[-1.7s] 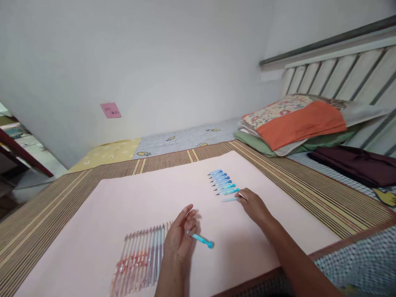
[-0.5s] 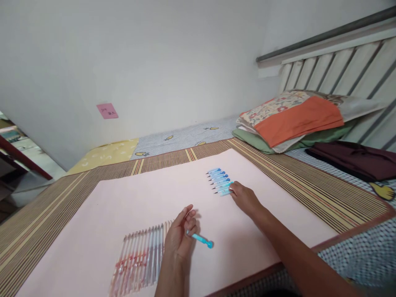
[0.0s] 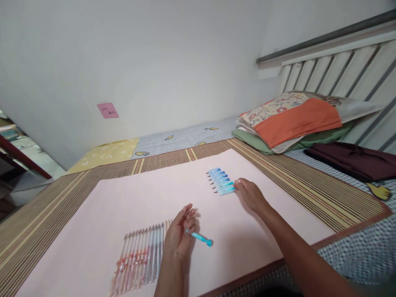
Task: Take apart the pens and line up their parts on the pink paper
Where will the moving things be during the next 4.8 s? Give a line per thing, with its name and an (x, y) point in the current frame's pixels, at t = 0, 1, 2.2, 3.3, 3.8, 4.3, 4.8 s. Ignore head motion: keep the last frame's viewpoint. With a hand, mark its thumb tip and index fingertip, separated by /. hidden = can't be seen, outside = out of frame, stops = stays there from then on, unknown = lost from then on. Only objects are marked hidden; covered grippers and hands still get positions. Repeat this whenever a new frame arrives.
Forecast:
turquoise pen top section: (202, 238) (202, 239) (202, 236) (232, 197) stops
white pen refill: (237, 187) (224, 195) stops
right hand: (236, 180)/(235, 189) (234, 193)/(233, 198) (217, 212)/(217, 215) (237, 196)/(234, 197) stops

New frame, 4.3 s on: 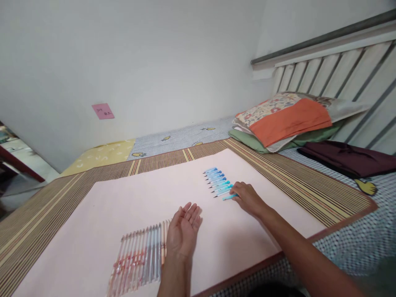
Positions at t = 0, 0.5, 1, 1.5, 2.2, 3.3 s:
right hand: (234, 196)/(231, 196) (233, 193)/(231, 195) (233, 192)/(231, 194) (232, 192)/(230, 195) (241, 191)/(234, 180) (230, 194)/(226, 196)

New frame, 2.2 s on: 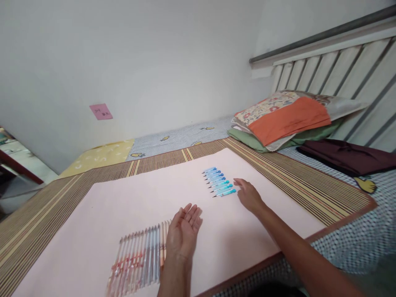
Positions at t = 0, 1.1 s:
right hand: (241, 191)/(234, 180) (229, 194)/(226, 196)

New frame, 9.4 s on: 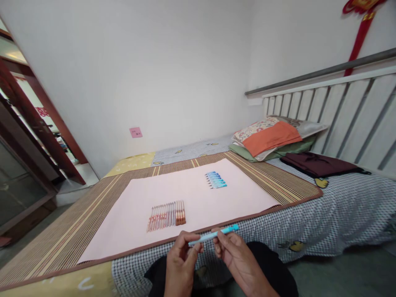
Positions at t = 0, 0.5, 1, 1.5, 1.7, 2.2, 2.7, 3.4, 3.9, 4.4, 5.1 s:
turquoise pen top section: (228, 229) (228, 230) (228, 223) (230, 215) (230, 215) (224, 206) (211, 181) (211, 185) (204, 188) (194, 189) (198, 198)
pale blue pen barrel: (202, 239) (207, 242) (204, 232) (207, 220) (207, 219) (202, 208) (196, 182) (191, 191) (190, 188) (191, 187) (196, 188)
left hand: (201, 243)/(199, 239) (204, 245)/(205, 248) (206, 236)/(200, 228) (197, 212)/(204, 230) (210, 220)/(205, 215) (204, 205)/(203, 205) (197, 179)/(197, 183) (193, 189)/(193, 190) (190, 189)/(190, 188) (189, 188)/(192, 186) (194, 189)/(195, 189)
right hand: (217, 232)/(217, 242) (215, 231)/(217, 242) (215, 223)/(216, 233) (217, 215)/(214, 216) (219, 213)/(217, 219) (213, 204)/(211, 206) (203, 180)/(203, 186) (206, 182)/(204, 185) (200, 186)/(200, 187) (193, 186)/(190, 189) (199, 183)/(200, 184)

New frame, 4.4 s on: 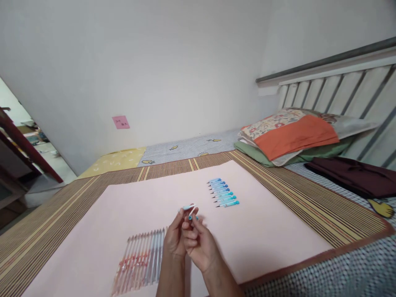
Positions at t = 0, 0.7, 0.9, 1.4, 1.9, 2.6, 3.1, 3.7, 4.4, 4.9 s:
turquoise pen top section: (192, 218) (198, 226) stops
pale blue pen barrel: (187, 208) (196, 210) (198, 210) (196, 210) (199, 210) (229, 210) (230, 211) (227, 208) stops
white pen refill: (193, 210) (204, 207) (209, 204) (219, 201) (219, 217) (245, 204) (235, 207) (232, 205) (232, 205) (232, 208)
left hand: (184, 210)/(190, 207) (192, 212)/(193, 211) (196, 213)/(197, 212) (195, 213)/(196, 211) (195, 212)/(195, 211) (188, 211)/(191, 208) stops
right hand: (191, 212)/(187, 217) (201, 207)/(202, 205) (206, 205)/(205, 206) (226, 197)/(225, 201) (224, 200)/(221, 202) (236, 206)/(235, 204) (240, 210)/(235, 212) (232, 204)/(231, 208) (232, 203)/(231, 207) (235, 199)/(235, 205)

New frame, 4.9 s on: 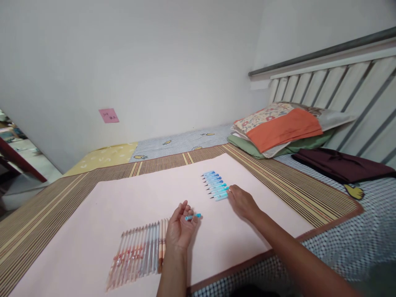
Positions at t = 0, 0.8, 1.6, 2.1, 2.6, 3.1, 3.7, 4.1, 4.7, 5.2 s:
turquoise pen top section: (194, 216) (194, 217) (194, 216) (194, 217) (195, 217) (195, 217) (194, 218) (204, 212) (229, 202) (226, 204)
left hand: (183, 205)/(185, 202) (184, 205)/(185, 203) (183, 206)/(185, 203) (183, 205)/(186, 202) (184, 205)/(186, 203) (185, 205)/(187, 203) (188, 205)/(189, 203) stops
right hand: (229, 190)/(228, 196) (233, 202)/(230, 204) (243, 198)/(238, 198) (233, 199)/(233, 199) (231, 198)/(232, 199) (231, 198)/(233, 199) (199, 220)/(192, 214) (208, 213)/(201, 211) (226, 202)/(227, 203) (229, 203)/(226, 205)

